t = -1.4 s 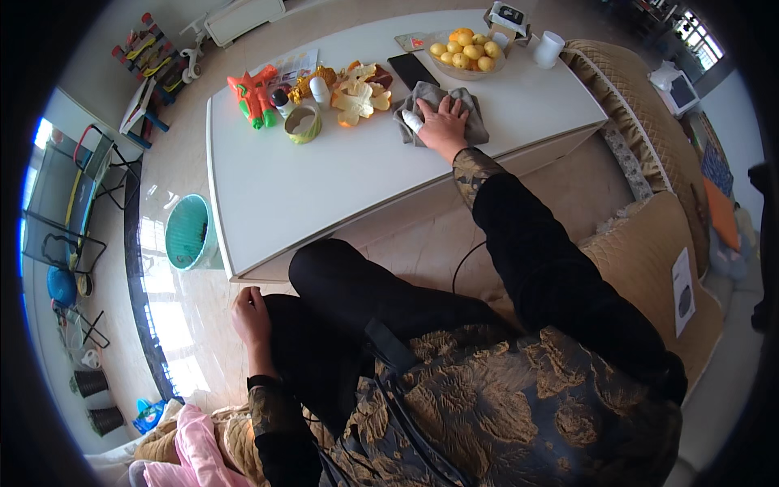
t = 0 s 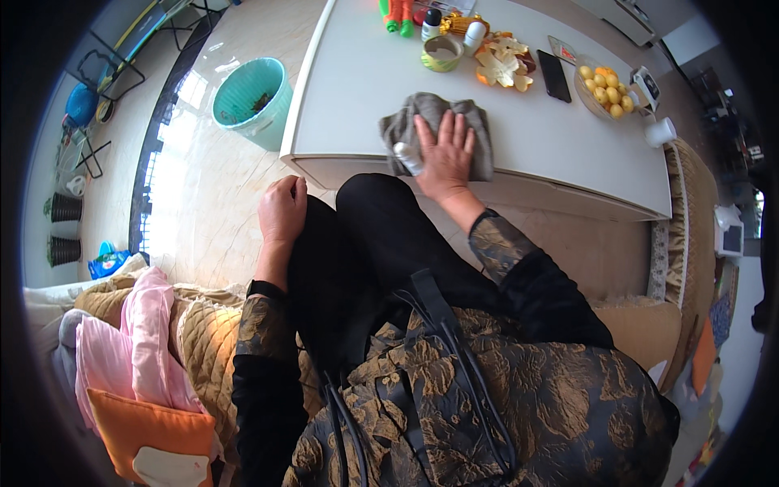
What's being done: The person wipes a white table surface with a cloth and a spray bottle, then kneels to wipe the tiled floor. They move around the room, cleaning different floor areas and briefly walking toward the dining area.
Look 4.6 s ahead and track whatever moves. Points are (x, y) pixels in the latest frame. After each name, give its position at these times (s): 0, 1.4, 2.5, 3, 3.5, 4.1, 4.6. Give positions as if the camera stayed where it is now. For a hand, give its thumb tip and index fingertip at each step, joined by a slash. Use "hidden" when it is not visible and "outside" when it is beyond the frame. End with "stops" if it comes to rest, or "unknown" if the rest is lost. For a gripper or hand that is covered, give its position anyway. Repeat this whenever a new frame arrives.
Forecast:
grey cleaning cloth: (436, 136) (274, 147) (291, 181) (293, 183) (283, 169) (291, 141) (304, 135)
left hand: (302, 179)/(297, 189) (258, 160)/(253, 147) (291, 160)/(273, 146) (290, 159)/(274, 150) (281, 162)/(268, 145) (317, 164)/(313, 143) (333, 150)/(322, 129)

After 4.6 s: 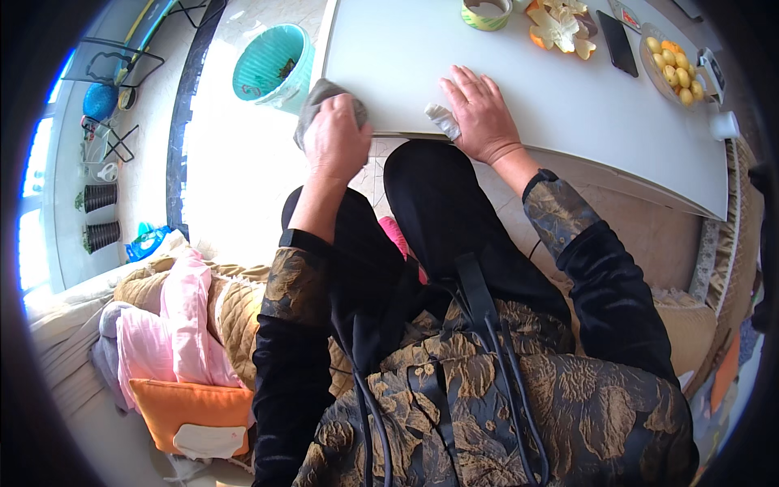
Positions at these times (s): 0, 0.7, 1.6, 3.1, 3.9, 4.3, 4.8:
grey cleaning cloth: (329, 110) (304, 118) (365, 99) (346, 121) (342, 125) (345, 121) (348, 119)
left hand: (364, 125)/(349, 101) (288, 146)/(296, 123) (337, 106)/(347, 72) (315, 143)/(309, 118) (312, 147)/(305, 124) (316, 145)/(309, 121) (318, 142)/(310, 119)
right hand: (444, 111)/(445, 79) (446, 107)/(445, 84) (479, 71)/(470, 68) (370, 238)/(361, 224) (427, 251)/(432, 239) (431, 247)/(430, 239) (433, 247)/(425, 238)

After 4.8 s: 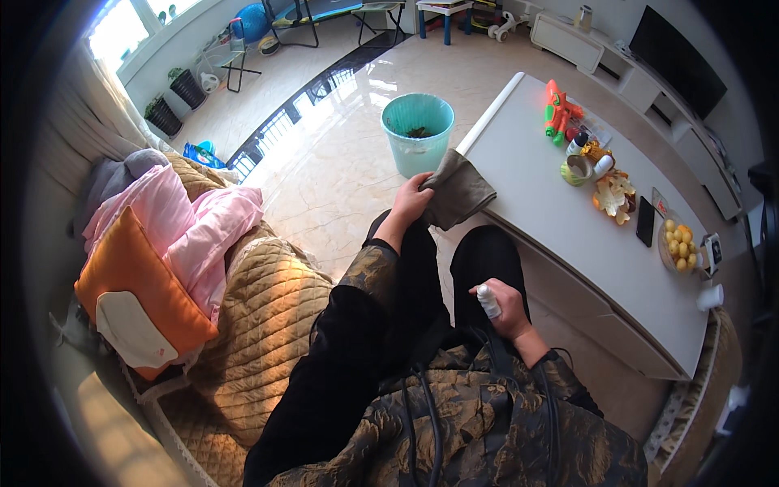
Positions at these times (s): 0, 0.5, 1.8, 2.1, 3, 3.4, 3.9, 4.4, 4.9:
grey cleaning cloth: (458, 191) (458, 190) (427, 199) (419, 200) (359, 235) (262, 167) (223, 125) (227, 138) (246, 165)
left hand: (430, 191)/(433, 174) (431, 192)/(435, 174) (409, 181)/(414, 169) (408, 190)/(408, 173) (344, 234)/(348, 230) (248, 166)/(255, 165) (210, 125)/(214, 126) (221, 135)/(223, 138) (241, 158)/(239, 163)
right hand: (480, 297)/(475, 291) (482, 297)/(476, 291) (486, 283)/(474, 283) (483, 246)/(480, 234) (418, 248)/(416, 248) (455, 140)/(456, 154) (355, 42)/(362, 51) (315, 48)/(320, 61) (352, 65)/(359, 79)

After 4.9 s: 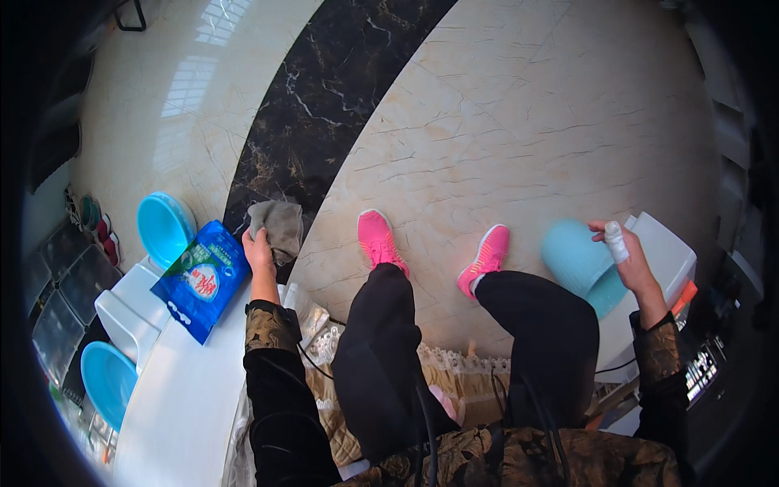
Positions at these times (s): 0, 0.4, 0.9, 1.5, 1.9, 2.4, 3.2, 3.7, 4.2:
grey cleaning cloth: (276, 230) (291, 195) (331, 105) (418, 170) (420, 174) (433, 126) (268, 197) (262, 143) (365, 35)
left hand: (262, 227)/(255, 224) (291, 177)/(275, 178) (360, 101)/(345, 88) (421, 213)/(440, 200) (427, 216)/(452, 207) (449, 159)/(467, 152) (262, 175)/(242, 180) (256, 114)/(235, 122) (403, 36)/(398, 12)
right hand: (610, 227)/(591, 226) (565, 149)/(556, 153) (526, 126)/(521, 126) (510, 140)/(511, 140) (508, 139)/(507, 140) (509, 129)/(507, 143) (509, 142)/(509, 143) (504, 143)/(506, 144) (504, 145)/(504, 144)

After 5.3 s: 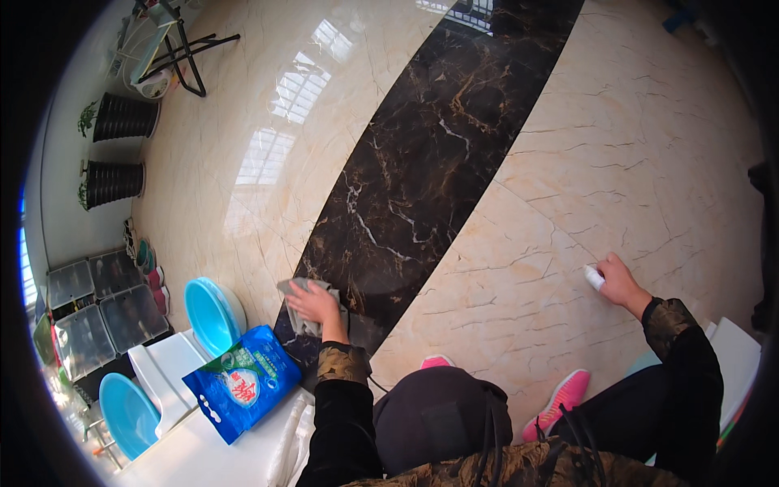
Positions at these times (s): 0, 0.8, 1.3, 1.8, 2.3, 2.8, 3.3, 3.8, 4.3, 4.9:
grey cleaning cloth: (310, 307) (514, 242) (471, 149) (375, 190) (376, 191) (378, 196) (345, 189) (345, 192) (344, 194) (263, 224)
left hand: (310, 278)/(288, 279) (514, 286)/(540, 271) (497, 166)/(512, 141) (396, 195)/(395, 168) (405, 201)/(405, 171) (416, 210)/(408, 176) (384, 183)/(362, 159) (387, 198)/(366, 168) (373, 202)/(358, 173) (275, 208)/(257, 209)
right hand: (591, 276)/(599, 278) (580, 287)/(595, 286) (593, 287)/(599, 284) (665, 303)/(626, 329) (622, 436)/(639, 398) (613, 380)/(630, 340) (533, 158)/(530, 132) (475, 77)/(488, 55) (476, 78)/(486, 54) (465, 82)/(481, 56)

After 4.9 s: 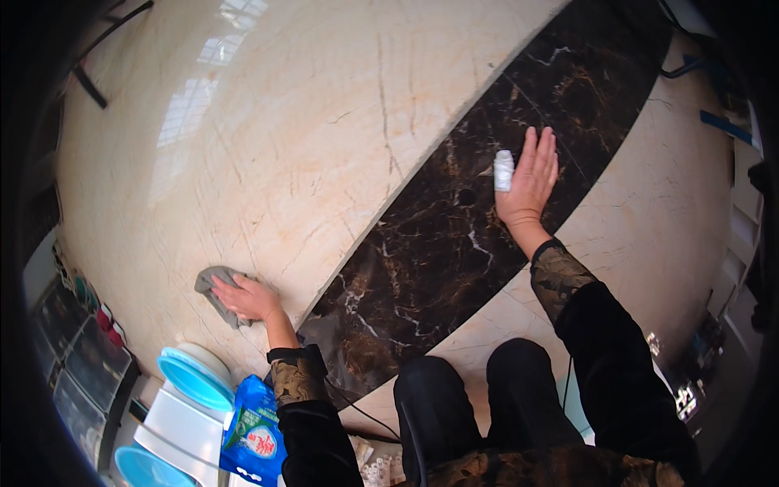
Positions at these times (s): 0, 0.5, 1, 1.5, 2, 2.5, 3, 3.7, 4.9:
grey cleaning cloth: (228, 295) (392, 94) (441, 63) (362, 152) (344, 182) (314, 245) (281, 301) (373, 166) (402, 146)
left hand: (236, 271)/(213, 273) (424, 125)/(425, 76) (459, 94)/(492, 66) (381, 191)/(409, 159) (345, 211)/(385, 175) (343, 262)/(356, 237) (265, 293)/(255, 270) (389, 174)/(368, 142) (424, 149)/(420, 115)
right hand: (500, 154)/(533, 128) (492, 160)/(528, 131) (488, 163)/(526, 132) (492, 157)/(527, 129) (495, 156)/(528, 127) (493, 154)/(529, 126) (501, 152)/(532, 126) (492, 160)/(528, 133) (594, 141)/(610, 119)

